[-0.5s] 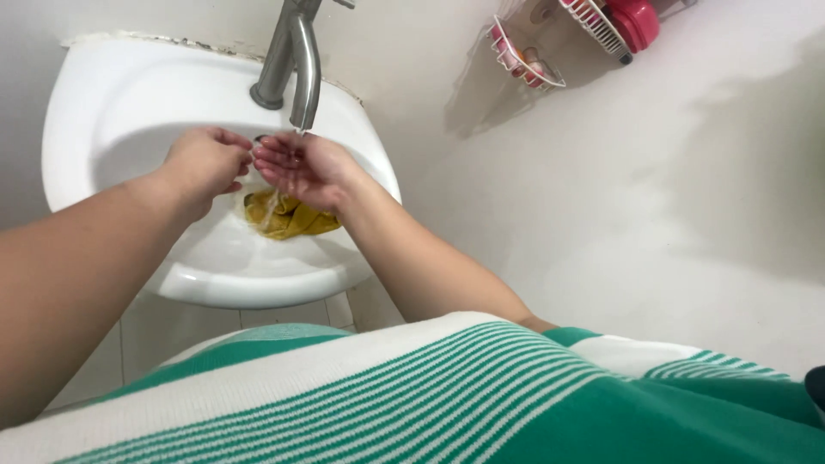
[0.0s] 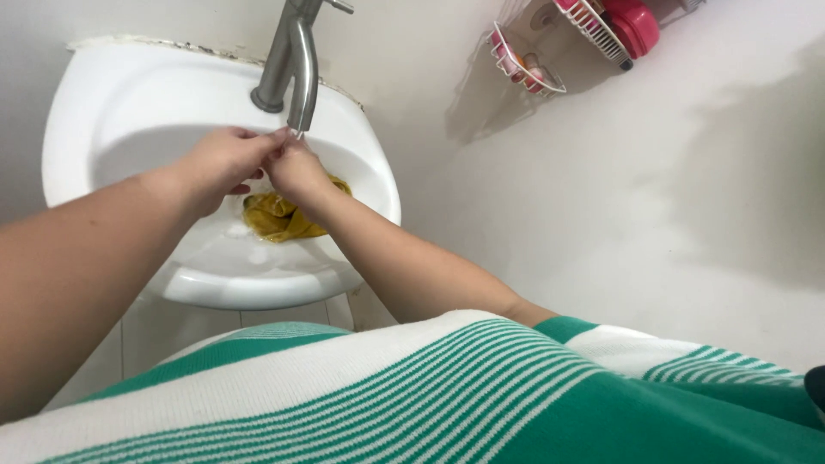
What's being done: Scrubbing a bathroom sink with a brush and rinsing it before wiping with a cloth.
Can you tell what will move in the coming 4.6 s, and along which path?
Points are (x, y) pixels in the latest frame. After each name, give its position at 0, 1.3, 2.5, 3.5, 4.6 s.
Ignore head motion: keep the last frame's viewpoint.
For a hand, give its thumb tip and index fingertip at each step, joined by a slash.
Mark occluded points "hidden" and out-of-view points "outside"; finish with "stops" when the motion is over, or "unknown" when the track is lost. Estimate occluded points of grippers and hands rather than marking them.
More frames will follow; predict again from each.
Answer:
left hand: (281, 136)/(284, 149) (281, 141)/(282, 155) (291, 140)/(283, 157) (298, 139)/(282, 156) (188, 149)/(183, 158)
right hand: (263, 142)/(251, 146) (235, 166)/(277, 113) (232, 177)/(269, 116) (231, 171)/(255, 110) (303, 146)/(285, 137)

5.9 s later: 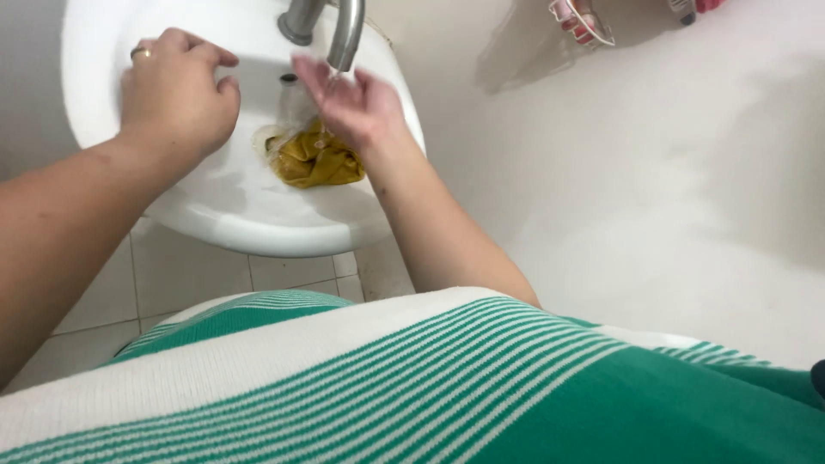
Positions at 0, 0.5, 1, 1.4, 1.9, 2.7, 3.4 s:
right hand: (354, 67)/(313, 52) (307, 65)/(281, 56) outside (283, 101)/(253, 92) (334, 38)/(298, 30) (291, 79)/(263, 83) (344, 20)/(309, 16)

